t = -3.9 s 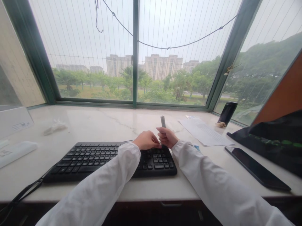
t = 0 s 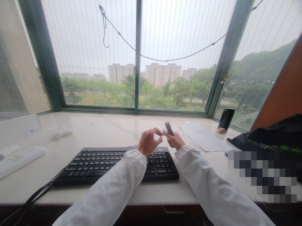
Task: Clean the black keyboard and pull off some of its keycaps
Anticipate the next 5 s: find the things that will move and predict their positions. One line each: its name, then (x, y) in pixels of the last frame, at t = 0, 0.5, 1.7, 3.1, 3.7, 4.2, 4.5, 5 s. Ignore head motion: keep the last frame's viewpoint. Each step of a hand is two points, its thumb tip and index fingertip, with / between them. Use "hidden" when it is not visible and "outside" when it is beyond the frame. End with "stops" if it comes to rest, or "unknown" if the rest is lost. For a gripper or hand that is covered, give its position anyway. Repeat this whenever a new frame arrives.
grey keycap puller tool: (169, 129) (169, 130) (167, 134) (165, 135) (165, 135) (166, 133) (172, 129) (177, 127)
small black keycap: (160, 134) (161, 134) (151, 123) (148, 125) stops
left hand: (161, 136)/(162, 134) (162, 135)/(161, 133) (151, 124)/(151, 123) (148, 127)/(147, 124) (149, 125)/(146, 124) (151, 123)/(150, 122) (164, 134)/(161, 134) (166, 182)/(169, 145)
right hand: (162, 132)/(164, 138) (162, 131)/(162, 136) (170, 135)/(170, 137) (169, 136)/(169, 138) (169, 136)/(169, 138) (169, 134)/(168, 137) (170, 129)/(170, 135) (174, 125)/(175, 133)

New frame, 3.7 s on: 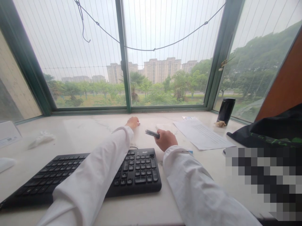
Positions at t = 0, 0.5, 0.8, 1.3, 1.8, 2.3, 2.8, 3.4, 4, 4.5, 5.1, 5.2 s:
grey keycap puller tool: (153, 134) (154, 132) (159, 127) (164, 125) (167, 123) (158, 128) (157, 127) (156, 130) (149, 139) (149, 143) (150, 143) (150, 145)
left hand: (140, 124)/(138, 123) (141, 122)/(140, 120) (150, 133)/(148, 133) (144, 195)/(153, 147) (146, 185)/(148, 142) (150, 168)/(149, 151) (150, 166)/(150, 154) (149, 159)/(149, 152) (148, 157)/(149, 153) stops
right hand: (157, 135)/(158, 138) (157, 133)/(157, 137) (157, 127)/(158, 134) (160, 123)/(162, 131) (158, 121)/(163, 133) (149, 126)/(154, 139) (148, 129)/(155, 139) (145, 132)/(153, 141) (138, 141)/(146, 151) (138, 142)/(147, 153) stops

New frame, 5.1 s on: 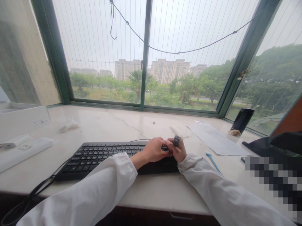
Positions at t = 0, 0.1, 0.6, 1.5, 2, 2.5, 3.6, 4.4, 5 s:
grey keycap puller tool: (176, 141) (177, 143) (183, 129) (189, 134) (184, 129) (184, 132) (184, 132) (189, 134) (188, 135)
right hand: (165, 140)/(173, 150) (165, 140)/(173, 150) (171, 131)/(178, 139) (179, 132)/(183, 139) (174, 130)/(177, 138) (173, 131)/(178, 139) (174, 132)/(179, 141) (177, 129)/(181, 138) (176, 133)/(179, 139)

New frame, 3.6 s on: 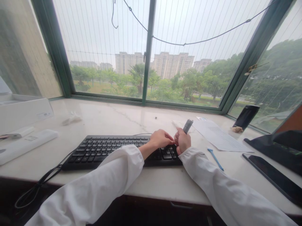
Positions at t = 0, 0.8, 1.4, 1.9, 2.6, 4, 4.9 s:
grey keycap puller tool: (187, 127) (192, 129) (191, 131) (197, 135) (193, 131) (191, 126) (188, 126)
left hand: (174, 144)/(172, 141) (173, 144)/(174, 143) (175, 149)/(175, 146) stops
right hand: (177, 127)/(182, 136) (180, 125)/(184, 134) (179, 129)/(182, 135) (185, 129)/(187, 136) (183, 125)/(185, 136) (179, 124)/(183, 132) (177, 125)/(183, 135)

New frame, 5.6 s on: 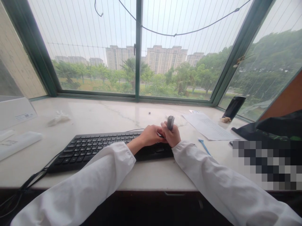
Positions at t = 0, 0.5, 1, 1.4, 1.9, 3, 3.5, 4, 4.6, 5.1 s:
grey keycap puller tool: (170, 123) (183, 119) (168, 119) (166, 121) (165, 123) (164, 127) stops
small black keycap: hidden (167, 138) (161, 127) (158, 124) (156, 126) (149, 116) stops
left hand: (166, 142)/(166, 139) (168, 139)/(167, 136) (160, 124)/(159, 122) (160, 127)/(161, 123) (159, 131)/(157, 125) (150, 117)/(149, 114) stops
right hand: (162, 123)/(167, 132) (170, 117)/(175, 126) (161, 122)/(163, 129) (159, 125)/(161, 131) (160, 125)/(162, 129) (168, 129)/(168, 130) stops

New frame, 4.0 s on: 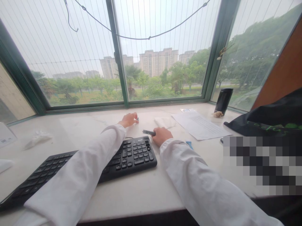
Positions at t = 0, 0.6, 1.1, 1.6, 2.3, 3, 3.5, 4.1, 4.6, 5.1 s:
grey keycap puller tool: (150, 133) (150, 133) (149, 133) (149, 133) (149, 133) (149, 133) (152, 124) (170, 115) (163, 118) (160, 123)
left hand: (138, 122)/(136, 119) (138, 122)/(137, 119) (138, 122)/(137, 119) (139, 122)/(138, 120) (139, 122)/(139, 119) (139, 122)/(139, 119) (140, 120)/(140, 118) (153, 165)/(150, 152) (152, 160)/(150, 154) (152, 160)/(151, 154)
right hand: (154, 135)/(154, 136) (153, 136)/(154, 136) (153, 135)/(154, 136) (154, 136)/(154, 136) (154, 135)/(154, 136) (154, 136)/(154, 136) (151, 125)/(153, 130) (162, 111)/(163, 123) (155, 114)/(157, 127) (151, 122)/(155, 133)

